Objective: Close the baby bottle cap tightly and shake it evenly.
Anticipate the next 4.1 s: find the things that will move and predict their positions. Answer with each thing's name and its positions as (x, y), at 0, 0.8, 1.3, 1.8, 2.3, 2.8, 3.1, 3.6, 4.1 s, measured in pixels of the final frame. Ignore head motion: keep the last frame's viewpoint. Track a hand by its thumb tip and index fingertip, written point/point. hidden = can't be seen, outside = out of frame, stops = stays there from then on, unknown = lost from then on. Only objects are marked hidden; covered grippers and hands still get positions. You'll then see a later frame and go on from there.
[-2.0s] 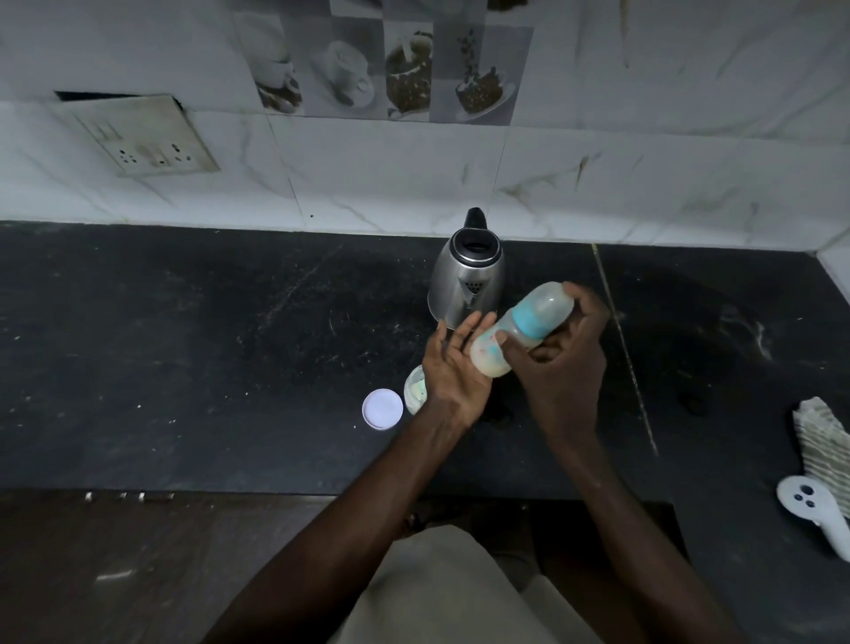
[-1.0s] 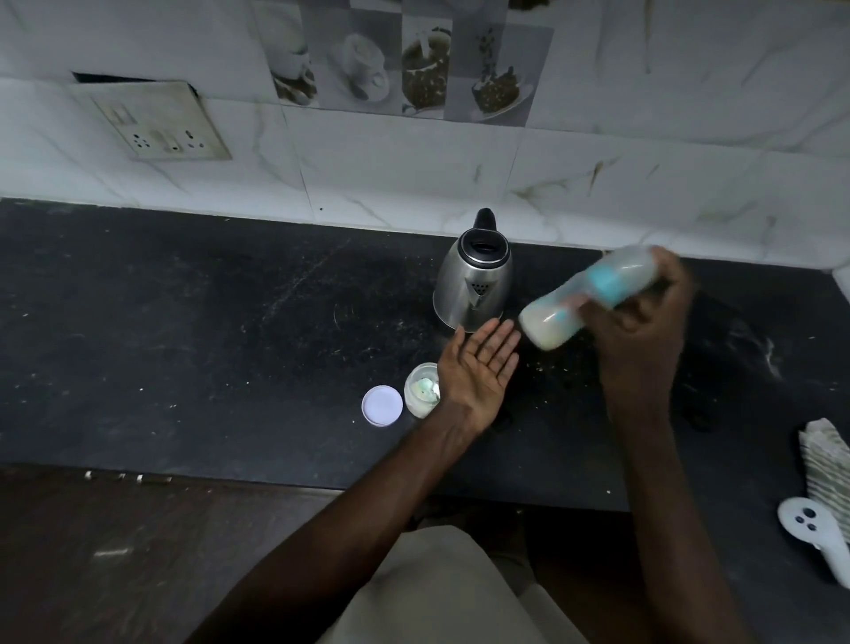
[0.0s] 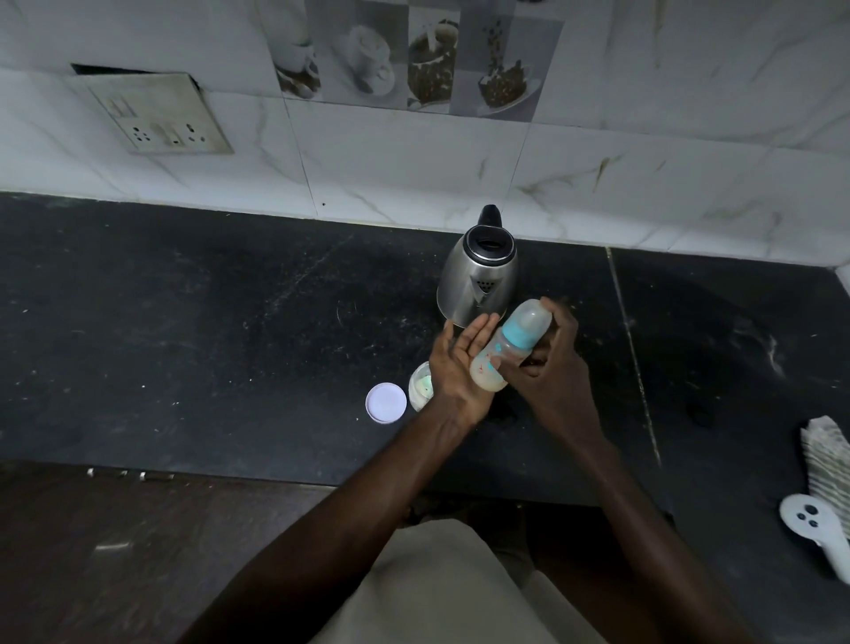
baby bottle with blue collar: (510, 345) (523, 341) (546, 334) (595, 315) (542, 341) (583, 319) (530, 343) (535, 326) (542, 335)
left hand: (460, 322)/(495, 323) (465, 318)/(496, 323) (471, 315)/(502, 320) (471, 317)/(501, 320) (469, 322)/(500, 327) (476, 312)/(505, 317) stops
right hand: (496, 365)/(542, 302) (513, 337)/(564, 293) (538, 320)/(587, 303) (593, 294)/(640, 302) (534, 332)/(587, 303) (557, 331)/(638, 292) (513, 353)/(582, 303) (524, 329)/(599, 288) (538, 326)/(587, 308)

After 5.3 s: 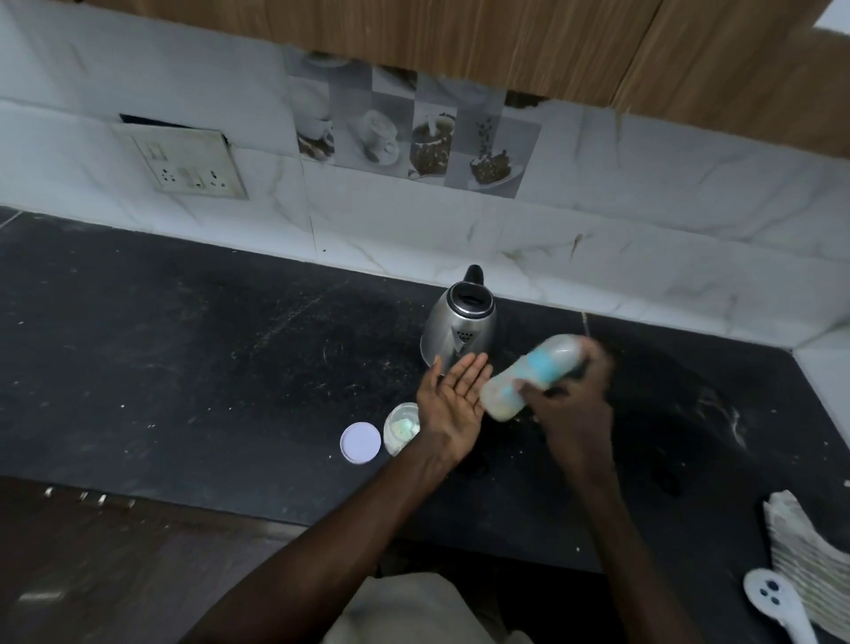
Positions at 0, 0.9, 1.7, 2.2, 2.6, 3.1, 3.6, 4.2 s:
baby bottle with blue collar: (531, 376) (519, 392) (596, 369) (573, 381) (504, 407) (558, 363) (520, 380) (482, 390)
left hand: (448, 361)/(478, 364) (461, 365)/(489, 370) (466, 363)/(494, 365) (463, 367)/(492, 371) (457, 370)/(484, 376) (449, 366)/(476, 369) (451, 364)/(480, 370) (441, 358)/(469, 363)
right hand: (521, 381)/(582, 341) (508, 397)/(567, 361) (578, 366)/(643, 357) (568, 377)/(616, 377) (503, 399)/(548, 384) (557, 360)/(615, 351) (504, 383)/(568, 355) (490, 405)/(521, 364)

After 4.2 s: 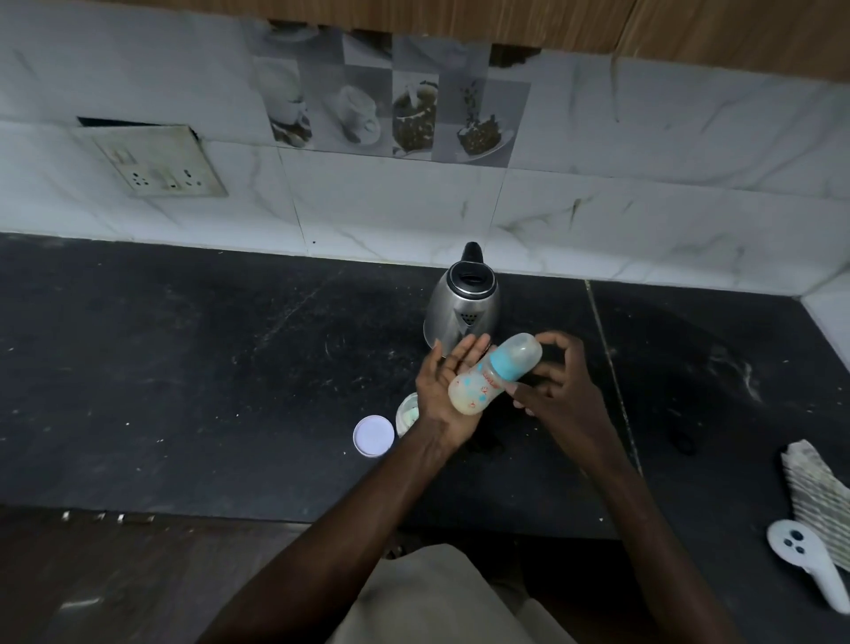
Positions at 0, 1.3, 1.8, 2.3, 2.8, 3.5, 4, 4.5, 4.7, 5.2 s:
baby bottle with blue collar: (494, 373) (522, 404) (531, 399) (525, 390) (523, 385) (526, 395) (504, 423) stops
left hand: (448, 343)/(477, 345) (478, 410)/(497, 403) (482, 406)/(494, 403) (477, 395)/(485, 391) (447, 356)/(485, 367) (457, 363)/(482, 368) (464, 381)/(478, 378) (462, 380)/(475, 376) (467, 387)/(480, 382) (487, 441)/(491, 419)
right hand: (505, 389)/(534, 344) (514, 407)/(543, 375) (532, 386)/(554, 373) (508, 394)/(547, 347) (517, 377)/(566, 343) (506, 393)/(561, 356) (487, 437)/(512, 396) (481, 446)/(506, 403) (490, 448)/(513, 403) (493, 449)/(503, 418)

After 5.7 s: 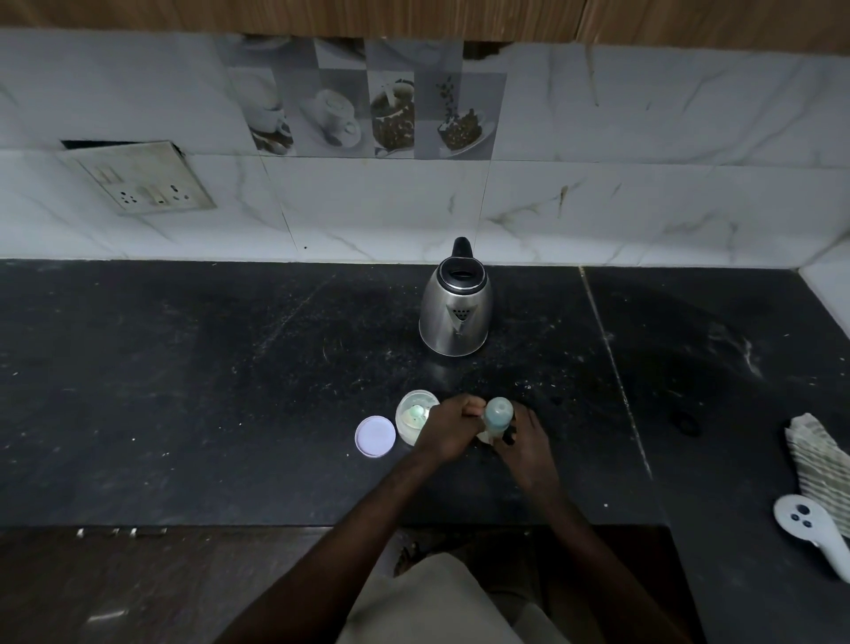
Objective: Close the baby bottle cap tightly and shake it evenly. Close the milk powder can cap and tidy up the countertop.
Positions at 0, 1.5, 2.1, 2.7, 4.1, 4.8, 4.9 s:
round lavender jar lid: (375, 436) (366, 404) (423, 393) (414, 409) stops
left hand: (482, 428)/(484, 412) (388, 426)/(354, 404) (440, 418)/(407, 375) (436, 441)/(399, 388) stops
right hand: (492, 443)/(501, 409) (448, 398)/(442, 385) (419, 411)/(425, 360) (418, 427)/(407, 381) (421, 429)/(406, 394) (412, 414)/(415, 384) (414, 414)/(417, 388)

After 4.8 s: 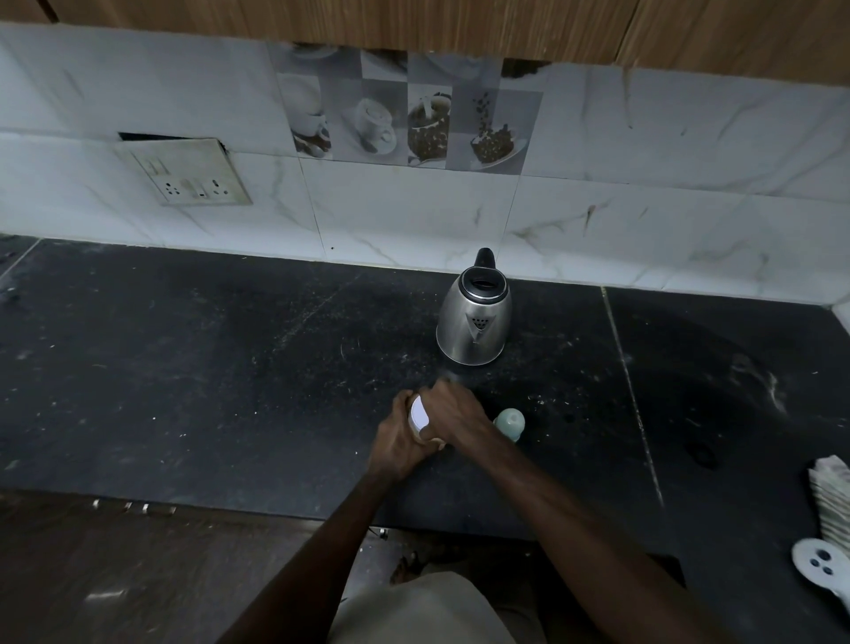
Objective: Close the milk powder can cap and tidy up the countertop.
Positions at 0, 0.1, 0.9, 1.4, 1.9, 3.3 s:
baby bottle with blue collar: (507, 426) (507, 426) (507, 426) (510, 428) (501, 400) (491, 367)
small milk powder jar: (422, 425) (423, 426) (435, 407) (446, 381) (445, 375) (450, 371)
round lavender jar lid: (424, 413) (424, 414) (431, 393) (444, 368) (445, 363) (450, 358)
left hand: (447, 444)/(412, 395) (447, 443)/(412, 396) (448, 420)/(412, 372) (454, 401)/(429, 352) (448, 398)/(430, 351) (445, 387)/(434, 346)
right hand: (423, 417)/(429, 388) (425, 418)/(430, 392) (532, 429)/(530, 385) (502, 453)/(523, 406) (496, 421)/(514, 387) (492, 394)/(507, 355)

